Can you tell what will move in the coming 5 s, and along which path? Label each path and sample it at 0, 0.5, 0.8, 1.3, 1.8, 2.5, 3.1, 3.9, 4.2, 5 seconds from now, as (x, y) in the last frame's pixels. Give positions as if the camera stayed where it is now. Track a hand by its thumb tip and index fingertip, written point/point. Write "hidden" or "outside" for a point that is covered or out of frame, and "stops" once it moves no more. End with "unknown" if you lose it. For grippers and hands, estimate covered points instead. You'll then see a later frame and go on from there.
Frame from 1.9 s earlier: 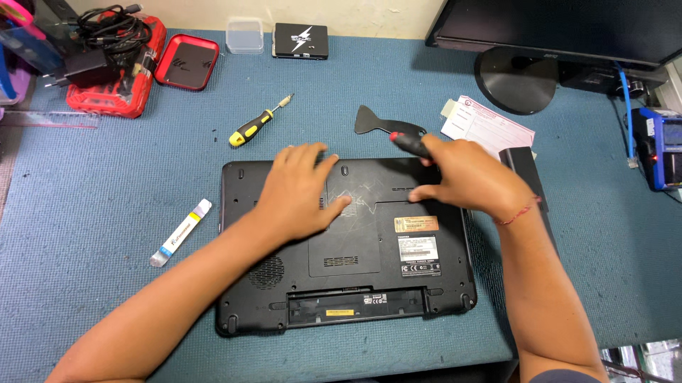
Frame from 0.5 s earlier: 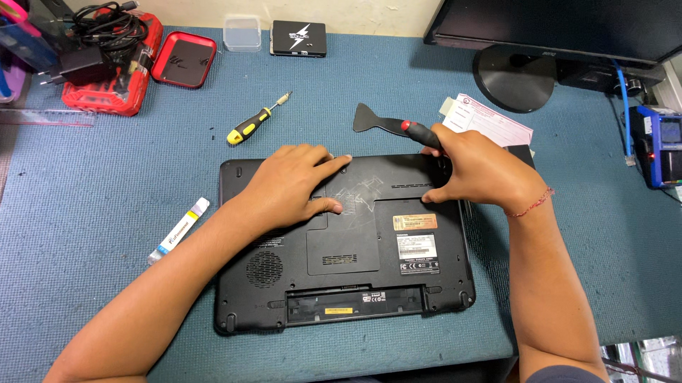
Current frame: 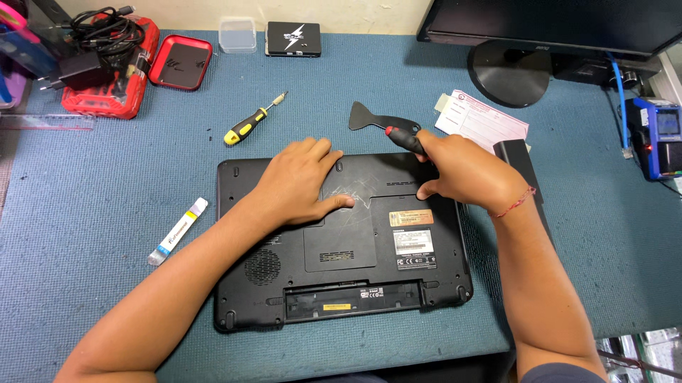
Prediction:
red and black screwdriver: (412, 143) (381, 164) (359, 169) (348, 172) (346, 169) (380, 150) (425, 145) (447, 168) (439, 181) (382, 239)
left hand: (353, 202)/(337, 156) (350, 205)/(337, 156) (350, 205)/(336, 157) (351, 194)/(335, 159) (337, 190)/(337, 160) (355, 204)/(348, 154) (359, 277)/(374, 232) (366, 268)/(368, 261) (354, 275)/(378, 230) (308, 255)/(331, 186)
right hand: (427, 199)/(425, 162) (389, 201)/(383, 170) (367, 202)/(374, 187) (359, 189)/(359, 168) (354, 184)/(358, 178) (385, 169)/(391, 155) (420, 205)/(434, 163) (419, 191)/(446, 186) (413, 201)/(442, 195) (362, 261)/(389, 242)

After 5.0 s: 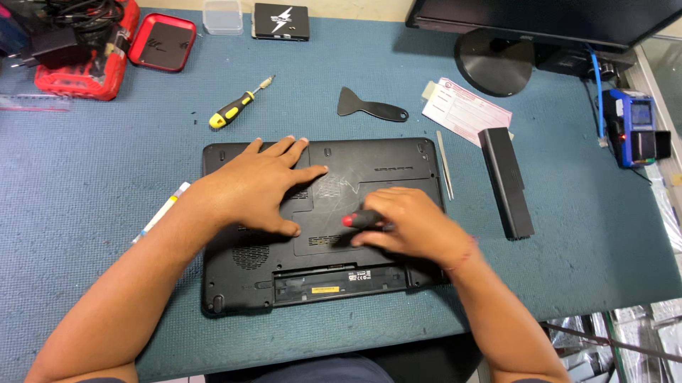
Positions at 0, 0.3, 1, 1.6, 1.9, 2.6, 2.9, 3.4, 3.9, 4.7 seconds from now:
red and black screwdriver: (371, 220) (369, 209) (503, 124) (503, 128) (504, 127) (482, 117) (489, 117) (492, 121) (496, 113) (480, 138)
left hand: (298, 236)/(320, 169) (322, 258)/(340, 179) (363, 236)/(364, 180) (412, 178)/(412, 162) (413, 175)/(410, 166) (522, 106)/(511, 95) (499, 100)/(528, 98) (519, 111)/(533, 89) (525, 109)/(534, 89) (514, 123)/(507, 114)
right hand: (352, 242)/(378, 223) (352, 220)/(376, 211) (492, 129)/(494, 118) (490, 133)/(495, 121) (491, 131)/(493, 120) (438, 123)/(465, 111) (464, 131)/(475, 96) (446, 134)/(474, 107) (443, 133)/(466, 116) (433, 147)/(455, 141)

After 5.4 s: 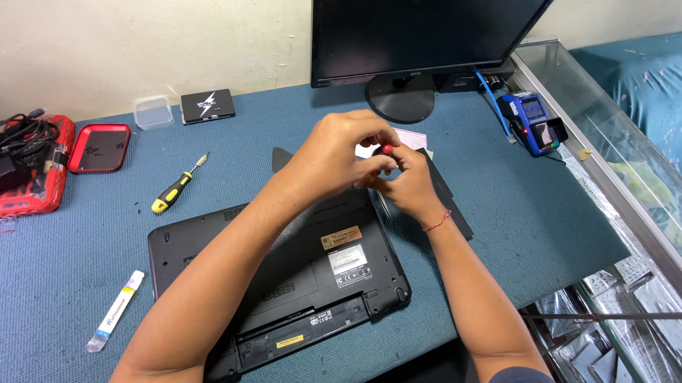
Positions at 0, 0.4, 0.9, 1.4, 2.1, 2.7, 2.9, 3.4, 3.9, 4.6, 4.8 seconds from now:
red and black screwdriver: (383, 157) (346, 111) (318, 123) (316, 145) (305, 153) stops
long black laptop battery: (444, 195) (436, 199) (443, 195) (419, 169) (293, 381) outside outside outside outside stops
left hand: (394, 166)/(395, 145) (348, 102)/(353, 84) (295, 120)/(297, 104) (325, 154)/(332, 121) (271, 317)/(260, 280) (284, 369)/(268, 336) (284, 364)/(269, 334) (280, 366)/(271, 339) (264, 369)/(261, 357) (270, 378)/(259, 357) (271, 371)/(257, 350)
right hand: (360, 168)/(371, 165) (394, 166)/(406, 135) (418, 197)/(432, 159) (411, 188)/(406, 145) (339, 284)/(329, 262) (343, 339)/(337, 316) (343, 335)/(336, 314) (346, 333)/(339, 314) (338, 341)/(337, 322) (344, 340)/(339, 322) (346, 336)/(343, 316)

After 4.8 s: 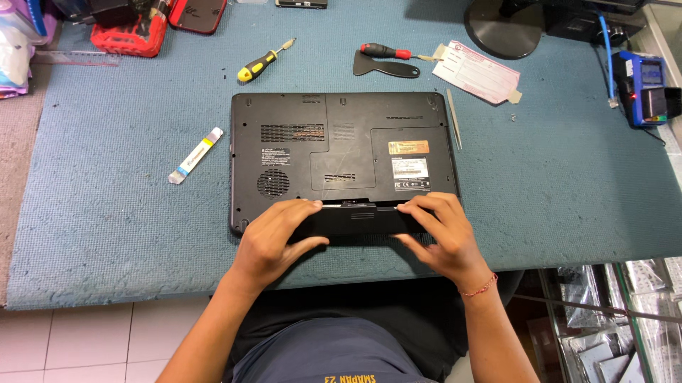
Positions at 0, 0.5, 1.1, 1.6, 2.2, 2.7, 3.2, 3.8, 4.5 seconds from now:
long black laptop battery: (357, 221) (354, 222) (354, 238) (354, 237) (356, 237) (355, 237) (355, 238) (354, 237) (356, 230)
left hand: (325, 233)/(321, 206) (322, 233)/(315, 206) (324, 248)/(320, 220) (325, 252)/(320, 224) (325, 254)/(320, 240) (328, 255)/(320, 236) (314, 254)/(294, 227) (313, 248)/(299, 228) (328, 246)/(321, 218)
right hand: (397, 227)/(401, 207) (393, 228)/(395, 205) (393, 248)/(396, 221) (391, 245)/(395, 221) (392, 250)/(399, 231) (391, 246)/(397, 229) (390, 249)/(398, 231) (389, 250)/(397, 233) (390, 242)/(396, 226)

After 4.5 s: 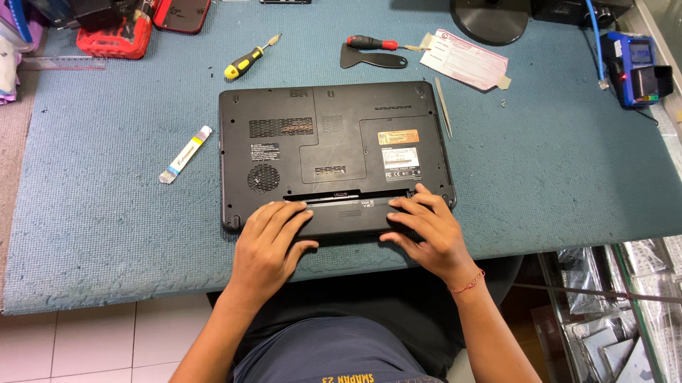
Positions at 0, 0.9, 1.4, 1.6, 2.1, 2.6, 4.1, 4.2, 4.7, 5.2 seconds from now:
black Toshiba laptop: (334, 153) (334, 153) (334, 153) (334, 157) (332, 159) (339, 76) (328, 90) (330, 111) (324, 154) (324, 153)
long black laptop battery: (346, 220) (346, 212) (346, 208) (349, 208) (346, 209) (344, 63) hidden hidden hidden hidden
left hand: (319, 237)/(311, 210) (299, 226)/(278, 209) (300, 224)/(280, 204) (303, 230)/(294, 207) (283, 230)/(276, 204) (250, 80)/(243, 60) (175, 72)/(138, 39) (190, 93)/(157, 65) (216, 128)/(208, 120) (230, 109)/(233, 105)
right hand: (381, 231)/(387, 214) (379, 223)/(411, 179) (380, 221)/(410, 182) (379, 222)/(416, 176) (413, 215)/(421, 186) (435, 86)/(450, 48) (490, 62)/(495, 60) (485, 70)/(487, 73) (431, 112)/(431, 118) (421, 105)/(427, 96)

